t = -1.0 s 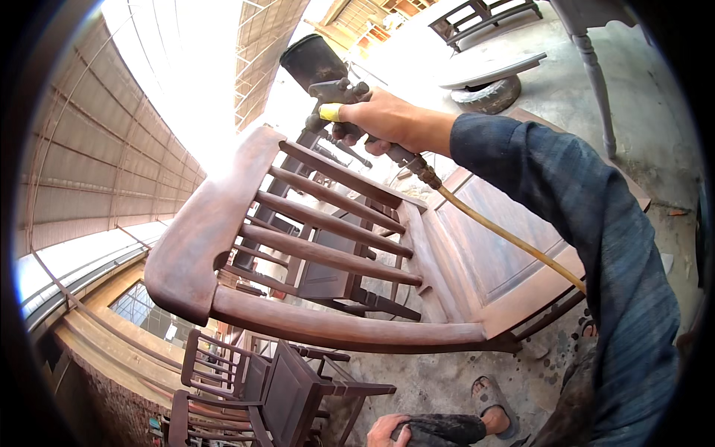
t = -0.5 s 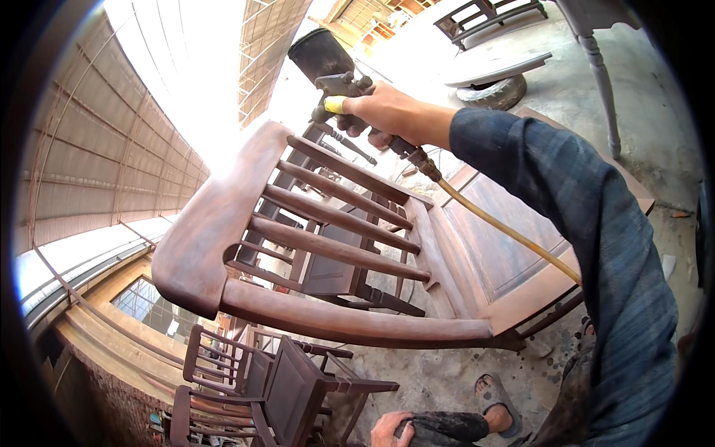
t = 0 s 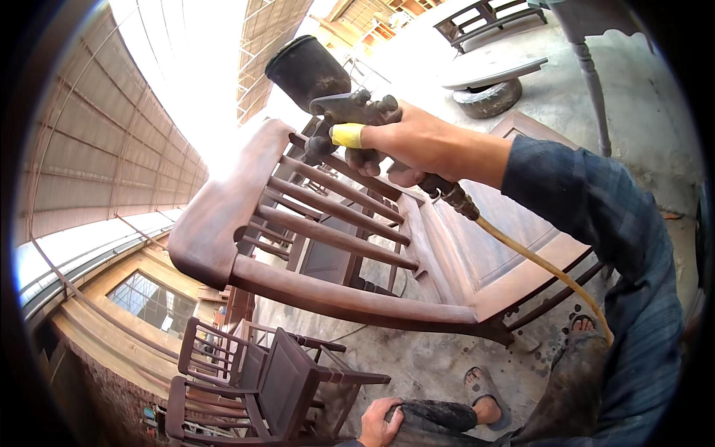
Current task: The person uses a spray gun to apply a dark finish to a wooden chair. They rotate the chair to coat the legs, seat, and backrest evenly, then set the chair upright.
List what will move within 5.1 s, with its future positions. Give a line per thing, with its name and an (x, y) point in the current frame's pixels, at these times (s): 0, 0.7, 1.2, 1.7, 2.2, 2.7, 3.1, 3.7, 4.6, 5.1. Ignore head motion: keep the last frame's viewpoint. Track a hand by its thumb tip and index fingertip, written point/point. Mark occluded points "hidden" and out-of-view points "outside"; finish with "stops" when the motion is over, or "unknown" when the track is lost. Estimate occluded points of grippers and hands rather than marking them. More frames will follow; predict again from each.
spray gun with black cup: (344, 110) (332, 124) (278, 157) (290, 229) (475, 281) (596, 321) (644, 405) outside outside hidden
reddish-brown slat-back wooden chair: (391, 235) (391, 235) (391, 235) (391, 235) (391, 235) (408, 257) (495, 270) (503, 292) stops
left hand: (401, 409)/(401, 400) (405, 407)/(403, 399) (407, 406)/(405, 397) (405, 408)/(404, 401) (400, 411)/(398, 398) (319, 327)/(344, 273) (514, 395)/(501, 291) (422, 315)/(411, 297) (437, 321)/(433, 306) (438, 323)/(435, 309)
right hand: (346, 139)/(350, 154) (339, 208)/(350, 212) (430, 292)/(275, 287) (314, 336)/(316, 306) (478, 320)/(461, 289) (587, 371)/(585, 331) (610, 445)/(638, 391) outside outside unknown

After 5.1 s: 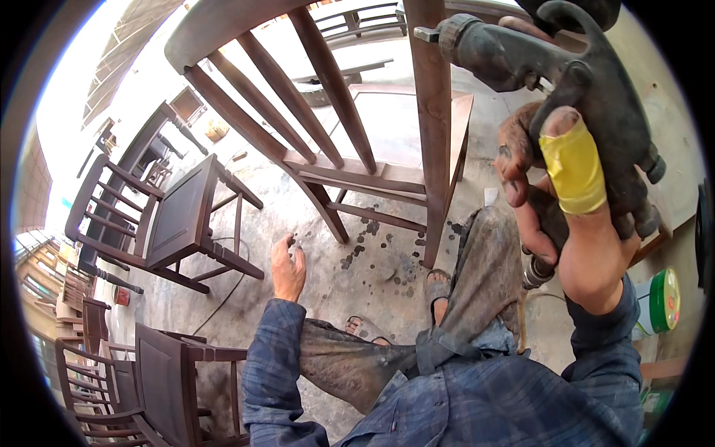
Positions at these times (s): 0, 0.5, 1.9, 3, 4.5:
spray gun with black cup: (570, 84) (463, 225) (405, 77) (359, 205) (307, 188)
left hand: (295, 248)/(290, 235) (299, 253)/(296, 241) (297, 258)/(295, 247) (300, 263)/(297, 253) (305, 267)/(301, 256)
right hand: (559, 174)/(520, 142) (446, 269)/(445, 215) (378, 158)/(353, 91) (359, 241)/(351, 192) (308, 218)/(300, 179)

